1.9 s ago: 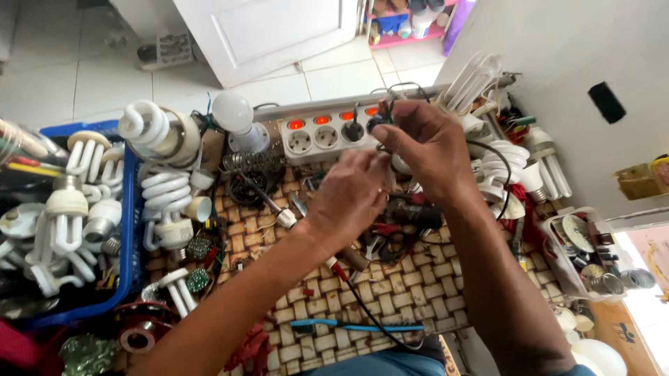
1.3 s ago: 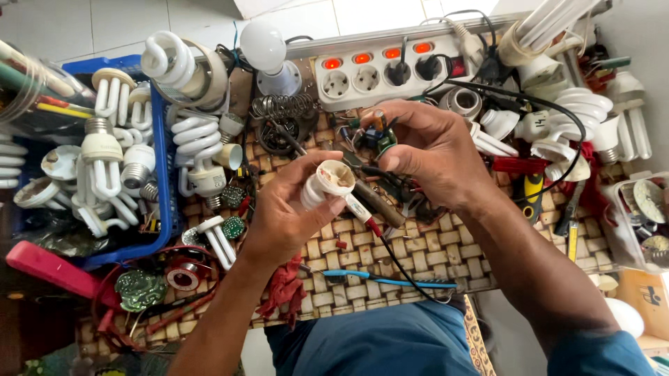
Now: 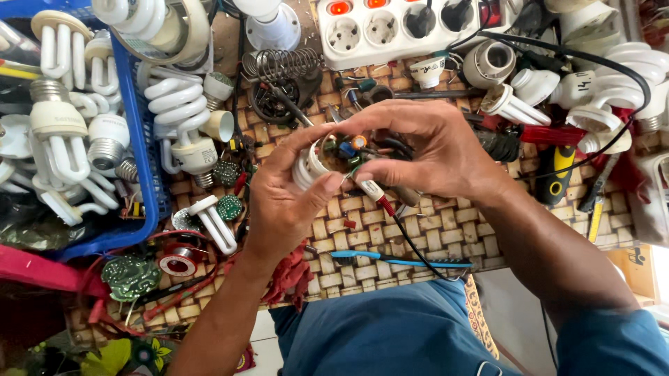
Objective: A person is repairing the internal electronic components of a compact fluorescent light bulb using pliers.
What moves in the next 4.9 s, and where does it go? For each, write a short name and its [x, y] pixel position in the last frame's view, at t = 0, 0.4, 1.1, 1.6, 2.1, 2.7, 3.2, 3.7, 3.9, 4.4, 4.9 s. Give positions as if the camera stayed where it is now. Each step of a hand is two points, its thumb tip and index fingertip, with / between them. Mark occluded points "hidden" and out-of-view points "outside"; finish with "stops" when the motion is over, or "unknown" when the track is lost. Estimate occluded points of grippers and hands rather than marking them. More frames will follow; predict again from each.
white spiral CFL bulb with open base: [315, 165] [319, 171] [316, 168] [317, 166] [313, 163] [313, 164] [310, 165] [309, 162] [311, 167] [314, 168] [293, 159]
small circuit board with orange capacitor: [347, 150] [347, 155] [353, 159] [353, 159] [347, 155] [346, 155] [344, 154] [334, 148] [327, 146] [317, 142] [311, 141]
black-handled needle-nose pliers: [394, 145] [394, 145] [394, 145] [394, 145] [394, 145] [394, 145] [394, 145] [394, 145] [394, 145] [378, 134] [399, 84]
left hand: [338, 175]/[329, 131] [348, 184]/[337, 139] [344, 181]/[330, 138] [345, 183]/[329, 135] [341, 180]/[326, 134] [343, 180]/[329, 134] [342, 175]/[330, 134] [334, 165]/[325, 131] [327, 163]/[325, 129] [313, 158]/[317, 126] [311, 157]/[309, 124]
right hand: [358, 184]/[343, 130] [358, 185]/[354, 142] [355, 187]/[347, 146] [356, 185]/[350, 138] [354, 178]/[350, 141] [356, 175]/[350, 143] [355, 172]/[349, 141] [403, 95]/[387, 86] [392, 116]/[387, 112] [403, 128]/[407, 132] [418, 89]/[426, 79]

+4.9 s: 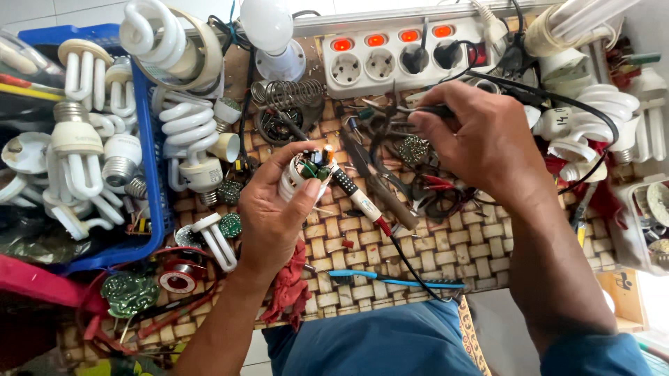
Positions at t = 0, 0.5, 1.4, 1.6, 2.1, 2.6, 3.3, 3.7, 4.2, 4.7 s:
white spiral CFL bulb with open base: [297, 182] [279, 178] [259, 179] [277, 182] [291, 187] [297, 185] [292, 192] [278, 189] [270, 182] [265, 179]
small circuit board with orange capacitor: [315, 166] [301, 160] [281, 156] [303, 162] [319, 172] [325, 171] [290, 159] [269, 152] stops
black-handled needle-nose pliers: [395, 117] [415, 115] [335, 225] [339, 212] [330, 209] [330, 209] [335, 211] [356, 180] [367, 144] [341, 158]
left hand: [314, 180]/[313, 150] [300, 179]/[294, 144] [285, 177]/[271, 142] [300, 179]/[291, 145] [322, 195]/[304, 152] [332, 194]/[311, 152] [281, 171]/[303, 156] [251, 160]/[295, 151] [268, 175]/[268, 143] [277, 171]/[272, 144]
right hand: [413, 121]/[419, 112] [439, 112]/[401, 109] [316, 229]/[322, 205] [323, 228]/[324, 207] [329, 183]/[327, 148] [336, 183]/[334, 159] [350, 199]/[345, 196] [367, 182]/[371, 178] [355, 173]/[366, 166] [343, 175]/[362, 168]

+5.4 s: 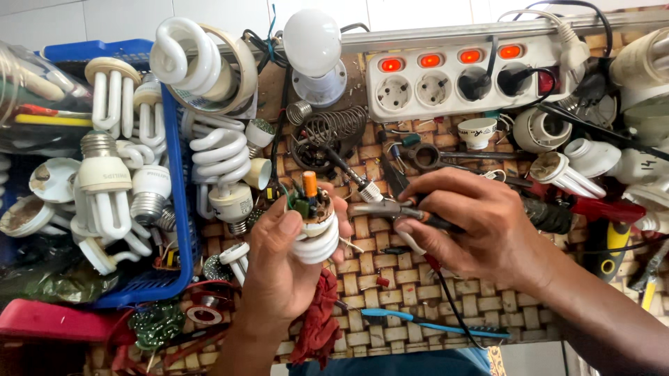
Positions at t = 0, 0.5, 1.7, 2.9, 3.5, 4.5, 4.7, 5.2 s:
white spiral CFL bulb with open base: [316, 238] [352, 260] [347, 251] [316, 235] [315, 235] [321, 244] [319, 244] [321, 236]
small circuit board with orange capacitor: [307, 201] [361, 222] [366, 227] [317, 210] [317, 209] [319, 203] [319, 205] [333, 204]
left hand: [301, 219]/[326, 194] [348, 230]/[377, 235] [359, 243]/[367, 210] [315, 230]/[323, 190] [317, 229]/[326, 191] [301, 213]/[342, 204] [306, 220]/[336, 199] [324, 224]/[336, 193]
right hand: [399, 229]/[424, 223] [386, 243]/[402, 222] [390, 236]/[389, 227] [392, 228]/[404, 218] [390, 226]/[401, 216] [391, 235]/[407, 223] [394, 234]/[415, 224] [404, 230]/[432, 216]

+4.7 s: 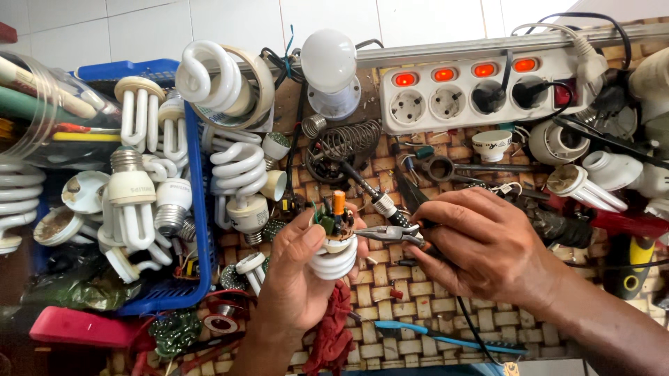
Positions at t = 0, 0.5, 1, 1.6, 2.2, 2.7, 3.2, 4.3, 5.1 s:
white spiral CFL bulb with open base: [333, 257] [335, 249] [342, 259] [349, 278] [349, 277] [344, 265] [347, 257] [351, 256] [353, 253]
small circuit board with orange capacitor: [333, 218] [347, 217] [370, 232] [383, 258] [381, 257] [376, 246] [379, 241] [352, 223] [355, 218]
black-handled needle-nose pliers: [408, 235] [417, 234] [425, 246] [439, 266] [437, 268] [438, 268] [443, 252] [439, 251] [439, 246]
left hand: [321, 233]/[350, 212] [338, 237]/[350, 205] [361, 246]/[366, 220] [370, 267]/[379, 260] [369, 269]/[380, 263] [368, 261]/[375, 237] [379, 264]/[376, 223] [349, 245]/[356, 205] [351, 238]/[357, 207]
right hand: [408, 248]/[429, 238] [418, 245]/[446, 231] [438, 262]/[438, 236] [444, 274]/[458, 289] [450, 273]/[462, 292] [446, 268]/[492, 302] [452, 246]/[484, 280] [437, 273]/[447, 263] [439, 269]/[446, 260]

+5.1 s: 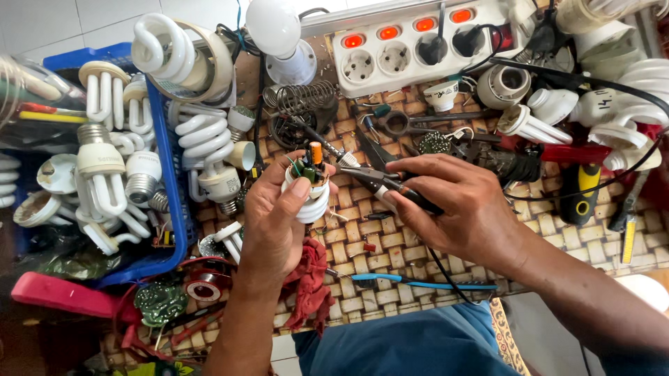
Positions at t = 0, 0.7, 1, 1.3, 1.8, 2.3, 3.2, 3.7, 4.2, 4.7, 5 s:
white spiral CFL bulb with open base: [310, 201] [309, 199] [310, 198] [310, 198] [313, 198] [313, 197] [320, 212] [316, 202] [320, 208] [316, 212] [315, 212]
small circuit board with orange capacitor: [308, 167] [307, 165] [310, 165] [309, 164] [313, 163] [314, 163] [327, 174] [319, 165] [330, 170] stops
left hand: [305, 184]/[312, 159] [303, 180]/[310, 157] [306, 181]/[311, 156] [306, 179]/[310, 154] [310, 178]/[315, 155] [308, 177]/[315, 154] [318, 184]/[339, 176] [311, 178]/[322, 173] [323, 181]/[329, 171] [314, 179]/[325, 194] [317, 182]/[330, 188]
right hand: [387, 203]/[396, 196] [385, 203]/[393, 194] [387, 201]/[405, 198] [386, 201]/[392, 192] [386, 200]/[410, 204] [384, 204]/[401, 200] [382, 199]/[405, 197] [382, 203]/[408, 201] [380, 199]/[407, 193] stops

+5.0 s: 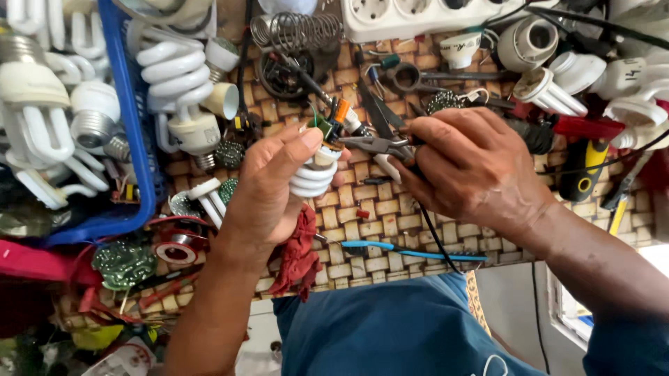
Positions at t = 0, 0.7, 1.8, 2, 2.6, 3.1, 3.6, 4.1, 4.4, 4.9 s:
small circuit board with orange capacitor: [329, 125] [330, 121] [317, 112] [312, 110] [316, 114] [317, 113] [320, 114] [334, 128] [340, 134] [340, 135]
black-handled needle-nose pliers: [393, 147] [390, 139] [386, 151] [380, 150] [383, 147] [384, 149] [391, 150] [397, 145] [402, 156] [404, 164]
left hand: [318, 138]/[331, 146] [322, 134]/[335, 130] [312, 128]/[321, 114] [306, 128]/[316, 119] [308, 131]/[319, 123] [309, 130]/[321, 129] [315, 131]/[319, 116] [322, 138]/[337, 141] [329, 144]/[337, 154] [334, 151]/[342, 144]
right hand: [389, 166]/[420, 157] [383, 152]/[416, 146] [381, 166]/[407, 168] [375, 166]/[400, 164] [380, 164]/[399, 161] [381, 161]/[404, 162] [386, 165]/[410, 165] [390, 160]/[423, 154] [400, 170]/[423, 169] [422, 167]/[418, 196]

